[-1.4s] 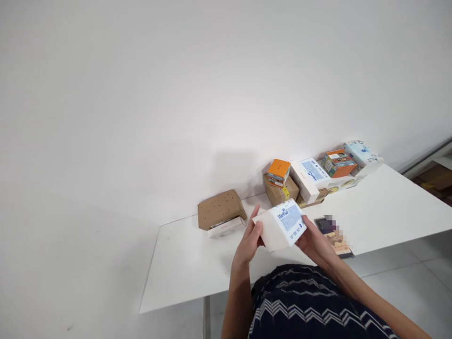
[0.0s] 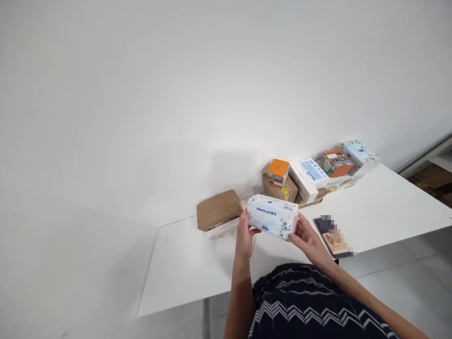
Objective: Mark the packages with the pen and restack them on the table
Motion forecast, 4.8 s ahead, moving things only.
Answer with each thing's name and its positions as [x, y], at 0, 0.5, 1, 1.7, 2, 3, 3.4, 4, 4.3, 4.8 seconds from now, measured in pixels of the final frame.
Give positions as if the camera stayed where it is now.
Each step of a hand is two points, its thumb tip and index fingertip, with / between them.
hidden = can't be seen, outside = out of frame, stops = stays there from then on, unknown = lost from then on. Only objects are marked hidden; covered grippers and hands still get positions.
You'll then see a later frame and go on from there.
white and blue tissue pack: [272, 217] [273, 218] [270, 219] [276, 221] [271, 220] [263, 224] [269, 224] [286, 239] stops
black pen: hidden hidden hidden hidden [299, 233] [313, 220] [330, 216] [314, 230] [316, 232] [312, 231]
right hand: [290, 232]/[291, 209] [297, 227]/[292, 211] [297, 226]/[291, 214] [293, 227]/[291, 241] [291, 231]/[293, 235] [301, 220]/[302, 221] [305, 212]/[304, 212] [285, 221]/[282, 220] stops

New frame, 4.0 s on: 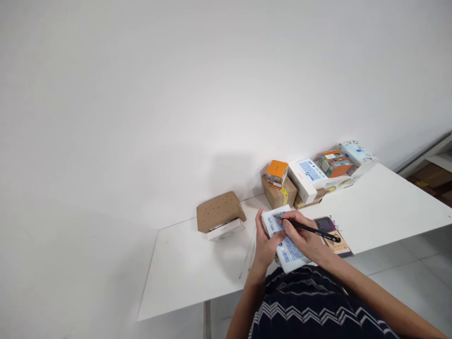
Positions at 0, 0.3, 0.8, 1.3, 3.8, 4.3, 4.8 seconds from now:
white and blue tissue pack: [285, 239] [286, 240] [286, 239] [281, 235] hidden hidden [266, 221]
black pen: [311, 230] [313, 231] [309, 231] [329, 216] hidden hidden hidden
smartphone with picture case: [333, 236] [333, 236] [333, 236] [333, 236] [288, 241] [288, 241] [294, 236]
right hand: [284, 221]/[281, 220] [285, 222]/[281, 221] [285, 221]/[281, 221] [307, 209]/[302, 212] [291, 224]/[270, 228] [290, 225]/[270, 230] [297, 221]/[276, 224]

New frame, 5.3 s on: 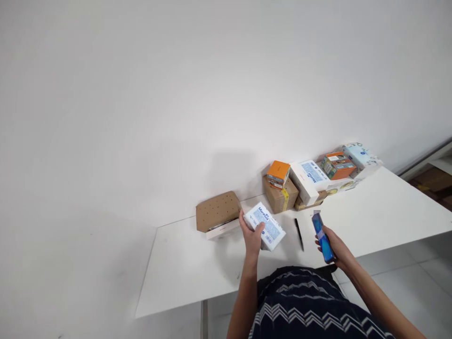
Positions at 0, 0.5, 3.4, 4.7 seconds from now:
white and blue tissue pack: [265, 225] [265, 220] [245, 206] [245, 206]
slim white box: [223, 229] [223, 229] [253, 230] [250, 227]
smartphone with picture case: [323, 237] [327, 236] [324, 247] [324, 247]
left hand: [262, 222]/[242, 212] [263, 218]/[246, 207] [233, 221]/[239, 211] [235, 227]/[242, 217]
right hand: [321, 226]/[316, 227] [321, 238]/[328, 231] [274, 246]/[266, 228] [277, 232]/[275, 248]

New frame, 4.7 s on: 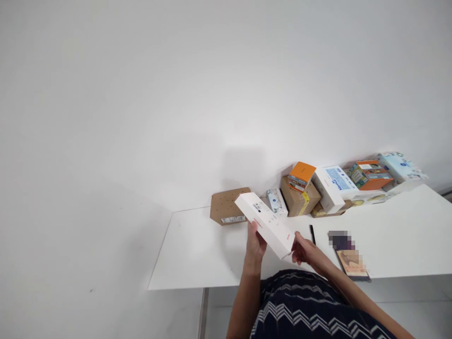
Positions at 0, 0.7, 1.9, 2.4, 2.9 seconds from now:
slim white box: [266, 224] [267, 226] [292, 245] [290, 245] hidden
black pen: [313, 236] [310, 243] [337, 239] [333, 239] [341, 233]
left hand: [253, 220]/[260, 212] [245, 219]/[273, 216] [272, 220]/[285, 224] [273, 222]/[281, 221] unknown
right hand: [294, 233]/[290, 249] [310, 245]/[313, 250] [303, 224]/[300, 227] [300, 225]/[296, 227] [309, 218]/[307, 221]

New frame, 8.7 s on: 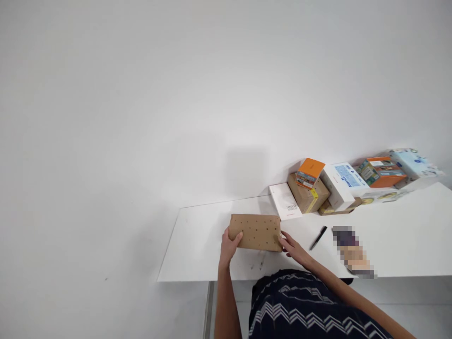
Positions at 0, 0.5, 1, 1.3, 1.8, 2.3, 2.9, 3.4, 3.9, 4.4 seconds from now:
brown dotted cardboard box: [255, 232] [252, 223] [261, 225] [268, 229] [266, 222] [270, 227] [276, 216] [260, 210] [259, 213] [264, 206]
left hand: [242, 233]/[233, 226] [225, 219]/[218, 212] [240, 231]/[238, 217] [248, 230]/[230, 209] [235, 250]/[233, 213] [245, 233]/[229, 198] [261, 243]/[246, 207] [234, 228]/[242, 218] [226, 226]/[234, 217] [217, 226]/[233, 215]
right hand: [279, 236]/[279, 232] [282, 225]/[276, 221] [297, 221]/[283, 219] [305, 222]/[290, 219] [300, 221]/[285, 224] [290, 231]/[278, 236] [295, 225]/[292, 237] [300, 224]/[294, 228] [303, 224]/[287, 210] [302, 233]/[289, 207]

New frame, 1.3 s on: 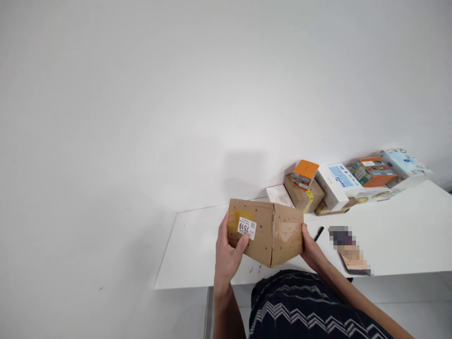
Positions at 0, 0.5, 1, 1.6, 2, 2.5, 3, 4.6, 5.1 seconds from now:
brown dotted cardboard box: [266, 232] [263, 224] [267, 229] [273, 218] [257, 212] [256, 216] [261, 208] [269, 220] [276, 233]
left hand: [245, 233]/[227, 212] [231, 253]/[230, 216] [241, 236]/[226, 201] [258, 245]/[243, 210] [231, 231]/[239, 221] [223, 229]/[231, 220] [214, 230]/[230, 218] [237, 226]/[234, 211] [249, 218]/[248, 199]
right hand: [302, 223]/[288, 221] [297, 222]/[282, 226] [287, 233]/[275, 238] [291, 227]/[289, 238] [296, 225]/[291, 229] [299, 226]/[283, 212] [298, 234]/[285, 208] [291, 229]/[283, 224] [295, 214]/[280, 223]

